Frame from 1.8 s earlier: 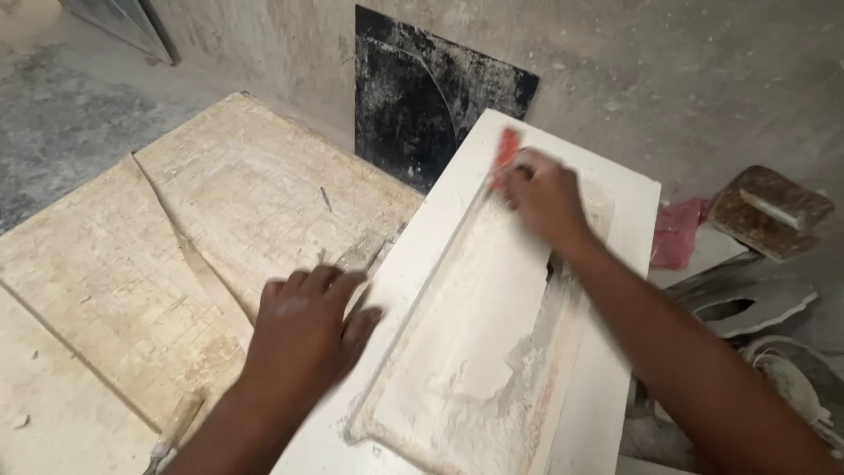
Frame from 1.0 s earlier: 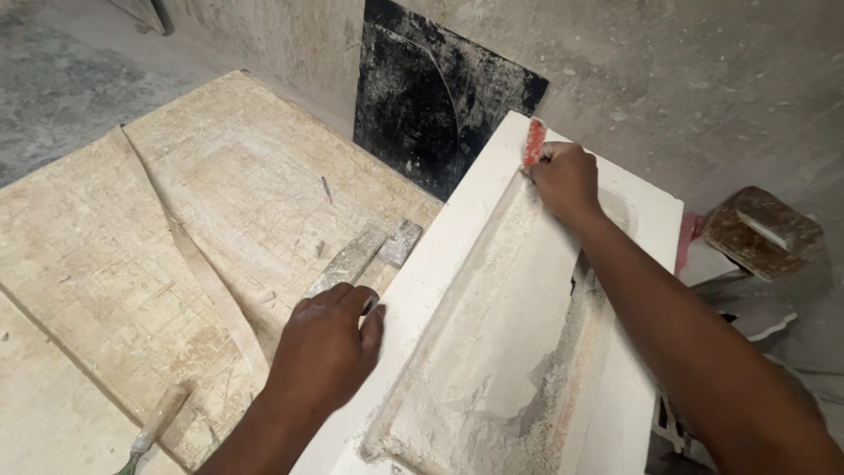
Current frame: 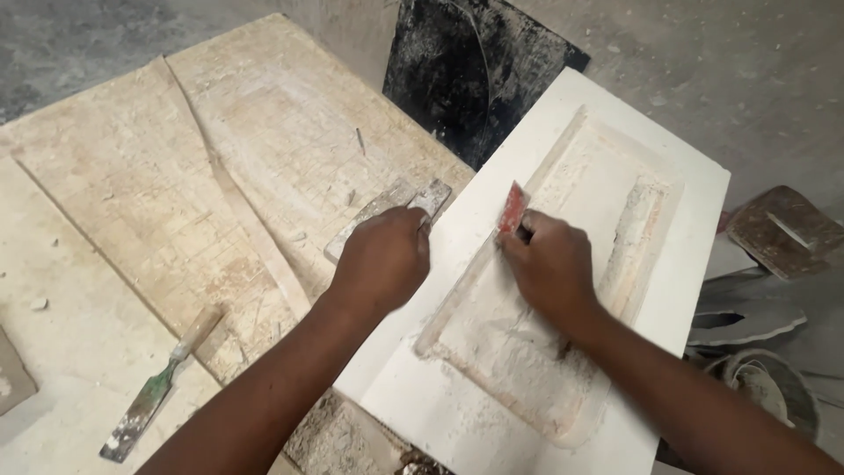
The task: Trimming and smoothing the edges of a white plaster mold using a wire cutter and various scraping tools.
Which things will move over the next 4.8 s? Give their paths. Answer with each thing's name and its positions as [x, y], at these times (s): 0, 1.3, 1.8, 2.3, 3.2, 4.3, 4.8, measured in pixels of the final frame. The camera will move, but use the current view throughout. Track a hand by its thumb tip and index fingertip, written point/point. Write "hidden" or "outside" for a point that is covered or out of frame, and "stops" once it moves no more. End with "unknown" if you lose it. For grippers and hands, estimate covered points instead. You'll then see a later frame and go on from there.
red flat scraper blade: [512, 210] [471, 270] [491, 247] [449, 301] [581, 106] [663, 188] [793, 367]
left hand: [420, 230]/[421, 229] [415, 239]/[413, 240] [417, 240]/[414, 236] [417, 243]/[413, 243] [416, 249]/[410, 239] [468, 246]/[451, 241] outside
right hand: [503, 237]/[514, 255] [462, 294]/[465, 288] [485, 262]/[486, 260] [452, 311]/[459, 300] [572, 126]/[578, 133] [658, 219]/[646, 224] [710, 387]/[696, 372]

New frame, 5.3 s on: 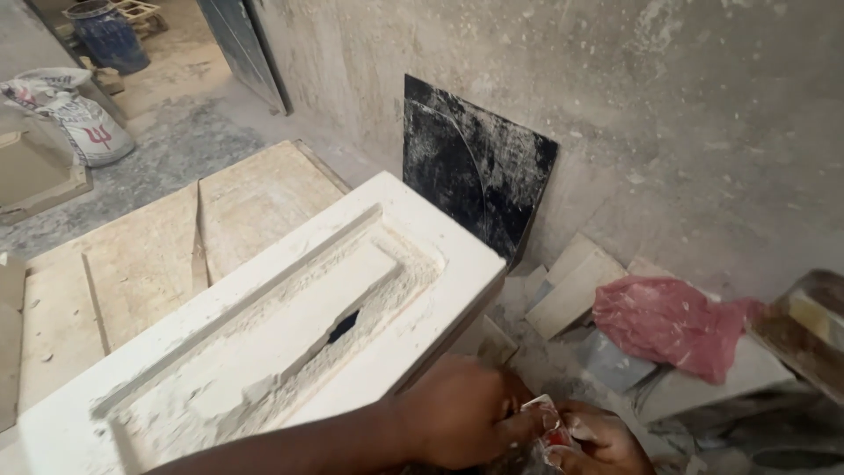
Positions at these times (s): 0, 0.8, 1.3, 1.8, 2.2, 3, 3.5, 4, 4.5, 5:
red flat scraper blade: [549, 427] [350, 184] [356, 197] [361, 182] [360, 186] [365, 185] [353, 188] [366, 182] stops
left hand: [547, 416]/[514, 430] [354, 188]/[342, 189] [367, 200]/[354, 208] [373, 183]/[374, 194] [372, 185]/[372, 196] [375, 189]/[369, 193] [364, 191]/[360, 196] [373, 188]/[370, 195] [371, 190]/[366, 193] [365, 195]/[367, 193]

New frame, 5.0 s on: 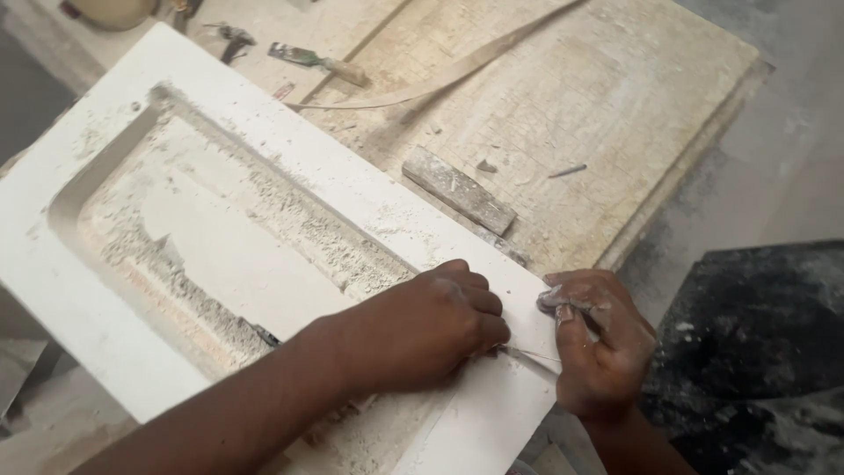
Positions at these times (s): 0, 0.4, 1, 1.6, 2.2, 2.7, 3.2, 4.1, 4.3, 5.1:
red flat scraper blade: [525, 354] [490, 364] [505, 343] [501, 355] [506, 358] [525, 353] [520, 340] [506, 351] [498, 319] [541, 353]
left hand: [477, 351]/[488, 350] [454, 341]/[464, 344] [454, 334]/[454, 327] [457, 335]/[450, 337] [458, 341]/[456, 340] [465, 348]/[463, 340] [458, 335]/[465, 334] [459, 334]/[468, 334] [453, 321]/[473, 316] [503, 361]/[497, 357]
right hand: [573, 311]/[554, 298] [576, 301]/[559, 291] [601, 301]/[585, 290] [596, 314]/[577, 297] [604, 318]/[583, 301] [606, 318]/[591, 304] [599, 320]/[581, 305] [601, 318]/[584, 303] [604, 317]/[587, 301] [611, 323]/[598, 312]

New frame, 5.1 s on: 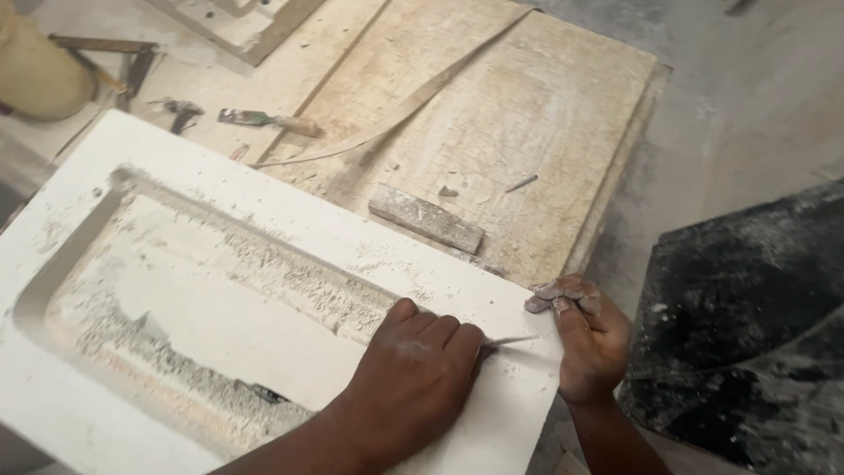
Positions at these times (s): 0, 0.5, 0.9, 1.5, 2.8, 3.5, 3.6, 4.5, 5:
red flat scraper blade: [502, 343] [518, 339] [510, 329] [504, 339] [508, 355] [508, 346] [501, 357] [482, 348] [486, 361]
left hand: [471, 359]/[465, 356] [504, 348]/[493, 346] [500, 345]/[486, 351] [493, 360]/[491, 358] [461, 367]/[475, 360] [442, 379]/[439, 371] [440, 381]/[439, 372] [437, 383]/[445, 372] [427, 383]/[442, 379]
right hand: [563, 303]/[549, 296] [572, 291]/[555, 291] [576, 291]/[558, 287] [574, 299]/[555, 291] [567, 302]/[548, 300] [532, 353]/[527, 329] [536, 365]/[530, 339] [491, 349]/[489, 338] [516, 369]/[513, 356]

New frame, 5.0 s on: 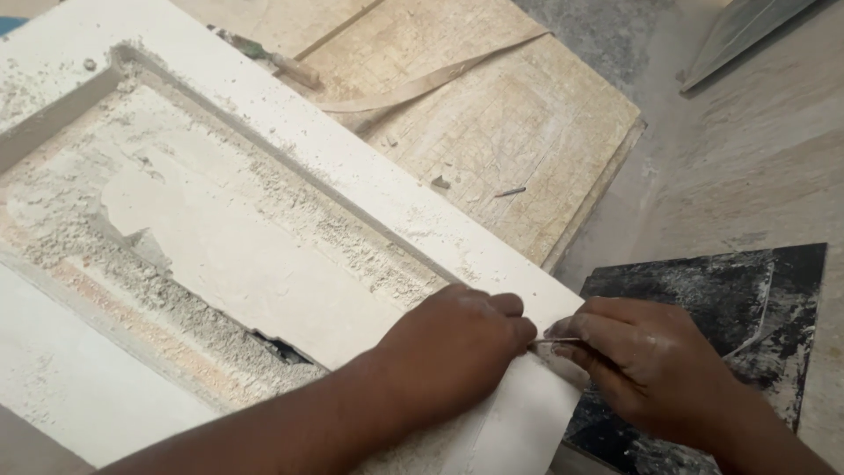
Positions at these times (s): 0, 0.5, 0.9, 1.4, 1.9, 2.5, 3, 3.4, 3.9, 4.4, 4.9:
red flat scraper blade: [554, 342] [559, 355] [545, 360] [553, 351] [548, 339] [555, 339] [537, 348] [543, 349] [560, 340] [547, 351] [550, 361]
right hand: [570, 355]/[566, 343] [569, 368]/[573, 357] [562, 366]/[563, 356] [571, 360]/[570, 348] [572, 345]/[573, 327] [557, 344]/[561, 334] [553, 360]/[550, 346] [565, 356]/[564, 345] [572, 342]/[579, 333] [567, 359]/[569, 348] [568, 363]/[570, 350]

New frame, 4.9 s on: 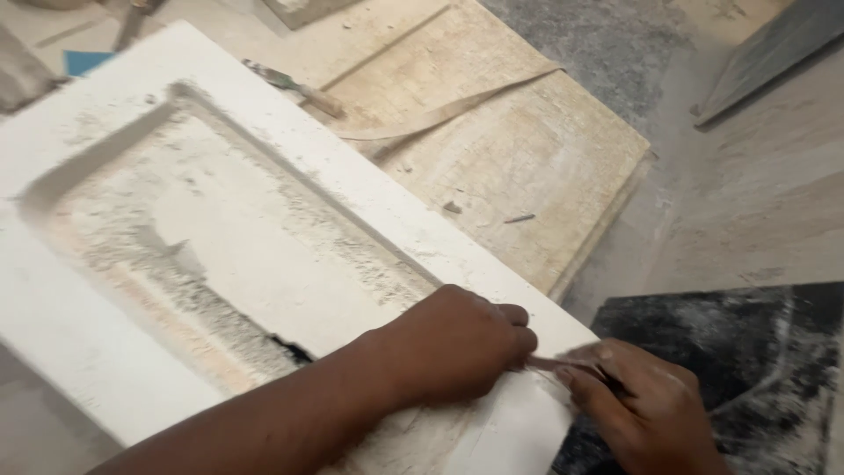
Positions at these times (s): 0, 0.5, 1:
red flat scraper blade: [551, 365] [571, 398] outside
left hand: [507, 362]/[509, 358] [543, 418]/[539, 401] outside

